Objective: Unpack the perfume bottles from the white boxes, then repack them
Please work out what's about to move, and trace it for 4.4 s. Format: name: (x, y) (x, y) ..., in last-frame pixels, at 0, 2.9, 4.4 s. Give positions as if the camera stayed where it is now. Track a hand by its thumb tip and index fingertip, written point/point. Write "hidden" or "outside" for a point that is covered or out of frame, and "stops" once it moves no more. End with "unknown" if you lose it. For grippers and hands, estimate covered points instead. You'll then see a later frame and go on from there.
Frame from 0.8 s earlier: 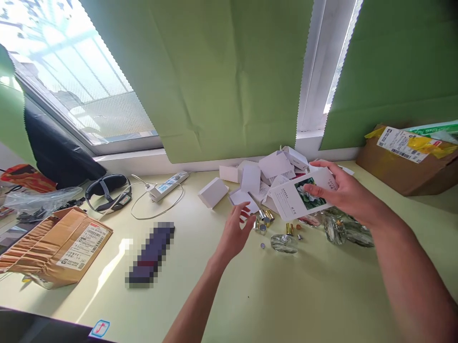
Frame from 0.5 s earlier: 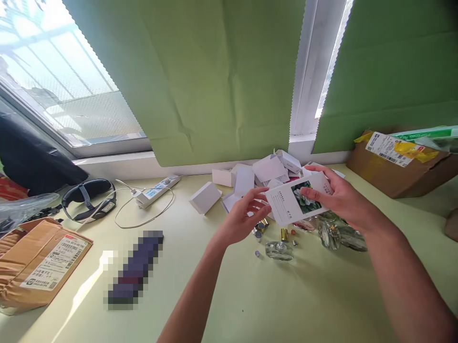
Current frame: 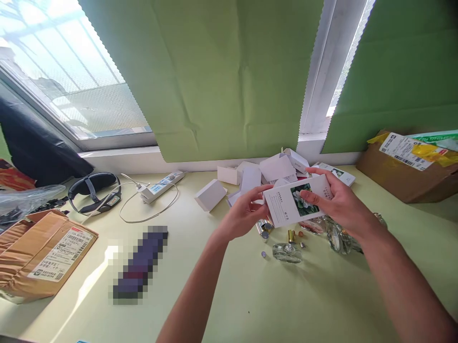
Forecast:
white box with white gardenia picture: (298, 200) (215, 205) (210, 213)
white box with yellow flower picture: (276, 170) hidden (278, 206)
left hand: (273, 206)/(276, 188) (207, 200)/(201, 191) (267, 223)/(267, 196)
right hand: (304, 192)/(306, 171) (269, 191)/(271, 176) (309, 218)/(268, 203)

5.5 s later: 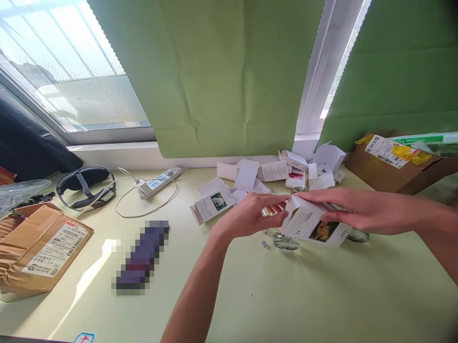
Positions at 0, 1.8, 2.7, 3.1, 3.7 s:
white box with yellow flower picture: (317, 222) (314, 158) stops
white box with light green picture: (246, 175) hidden (286, 174) (285, 175) (250, 192)
left hand: (287, 215)/(298, 200) (260, 204)/(259, 200) (280, 198)/(275, 193) (274, 195)/(274, 186) (251, 200)/(253, 199)

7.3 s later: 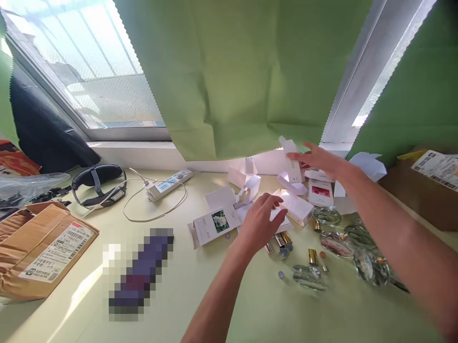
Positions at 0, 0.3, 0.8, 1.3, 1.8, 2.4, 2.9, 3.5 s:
white box with red rose picture: (292, 160) (333, 198) (327, 195) (333, 192) (330, 193) (406, 180) (395, 178) (306, 178)
plain white open box: (248, 189) (248, 189) (248, 189) (248, 189) (248, 189) (254, 175) stops
left hand: (287, 209)/(286, 205) (303, 211)/(296, 202) (298, 210)/(290, 197) (298, 206)/(288, 196) (284, 217)/(288, 194) (262, 172)/(258, 166) unknown
right hand: (291, 153)/(293, 151) (342, 189)/(324, 186) (331, 196)/(323, 186) (323, 198)/(322, 179) (330, 196)/(324, 187) (382, 187)/(391, 172) (373, 183)/(379, 172) (380, 185)/(378, 169)

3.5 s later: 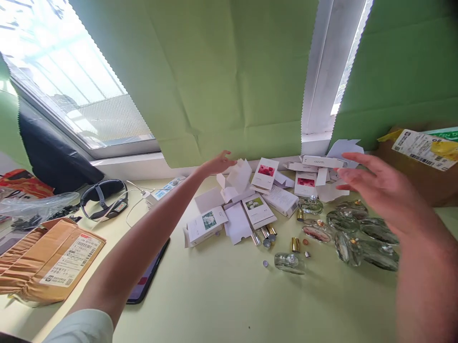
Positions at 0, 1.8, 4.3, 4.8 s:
plain white open box: (239, 177) (238, 192) stops
left hand: (236, 163)/(232, 155) (232, 223)/(230, 206) (204, 238)/(190, 222) (201, 235)/(188, 219)

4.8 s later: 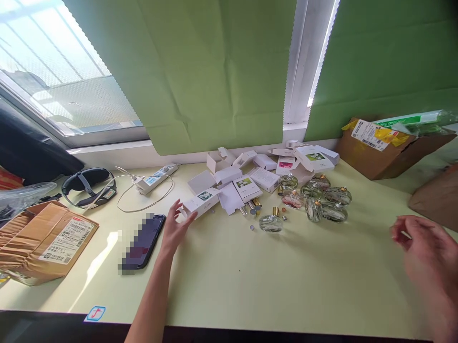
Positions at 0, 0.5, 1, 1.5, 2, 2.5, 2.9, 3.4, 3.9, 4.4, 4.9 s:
white box with white gardenia picture: (201, 201) (257, 147) (279, 147) (270, 160) (270, 164) (271, 162) (272, 163) (272, 162) (271, 162) (269, 158) (267, 164)
left hand: (195, 212)/(181, 200) (250, 171)/(225, 133) (268, 183)/(259, 147) (263, 195)/(263, 158) (264, 198)/(262, 158) (263, 195)/(262, 158) (265, 196)/(263, 157) (265, 196)/(263, 155) (264, 195)/(264, 157) (271, 198)/(264, 151) (275, 204)/(276, 155)
right hand: (399, 220)/(399, 220) (285, 173)/(268, 174) (294, 158)/(286, 157) (287, 172)/(280, 157) (287, 175)/(280, 156) (288, 175)/(281, 159) (290, 178)/(283, 161) (290, 177)/(283, 162) (291, 178)/(281, 158) (288, 170)/(281, 156) (287, 175)/(277, 158)

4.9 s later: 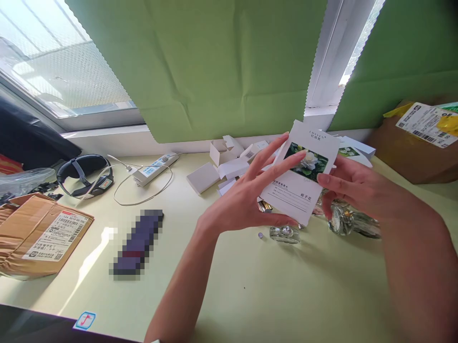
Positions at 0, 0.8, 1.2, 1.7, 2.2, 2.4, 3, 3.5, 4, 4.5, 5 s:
white box with white gardenia picture: (302, 171) (300, 169) (298, 169) (293, 186) (283, 219) (280, 228) (254, 249) (242, 228) (242, 226) (236, 240) (228, 250)
clear oval glass perfume bottle: (284, 234) (284, 234) (284, 234) (284, 234) (284, 234) (284, 234) (284, 234) (284, 234) (284, 233) (288, 233) (305, 224)
left hand: (303, 227)/(314, 155) (293, 219)/(315, 185) (293, 216)/(312, 184) (293, 236)/(295, 153) (281, 194)/(284, 180) (280, 204)/(285, 190) (258, 233)/(260, 221) (239, 209)/(243, 202) (237, 207)/(246, 199) (236, 215)/(238, 204) (261, 240)/(269, 233)
right hand: (318, 180)/(304, 154) (316, 177)/(301, 153) (314, 176)/(300, 152) (307, 193)/(293, 165) (305, 229)/(278, 194) (304, 236)/(274, 198) (306, 203)/(289, 182) (300, 243)/(276, 209) (293, 243)/(288, 229) (296, 236)/(292, 230) (311, 228)/(305, 222)

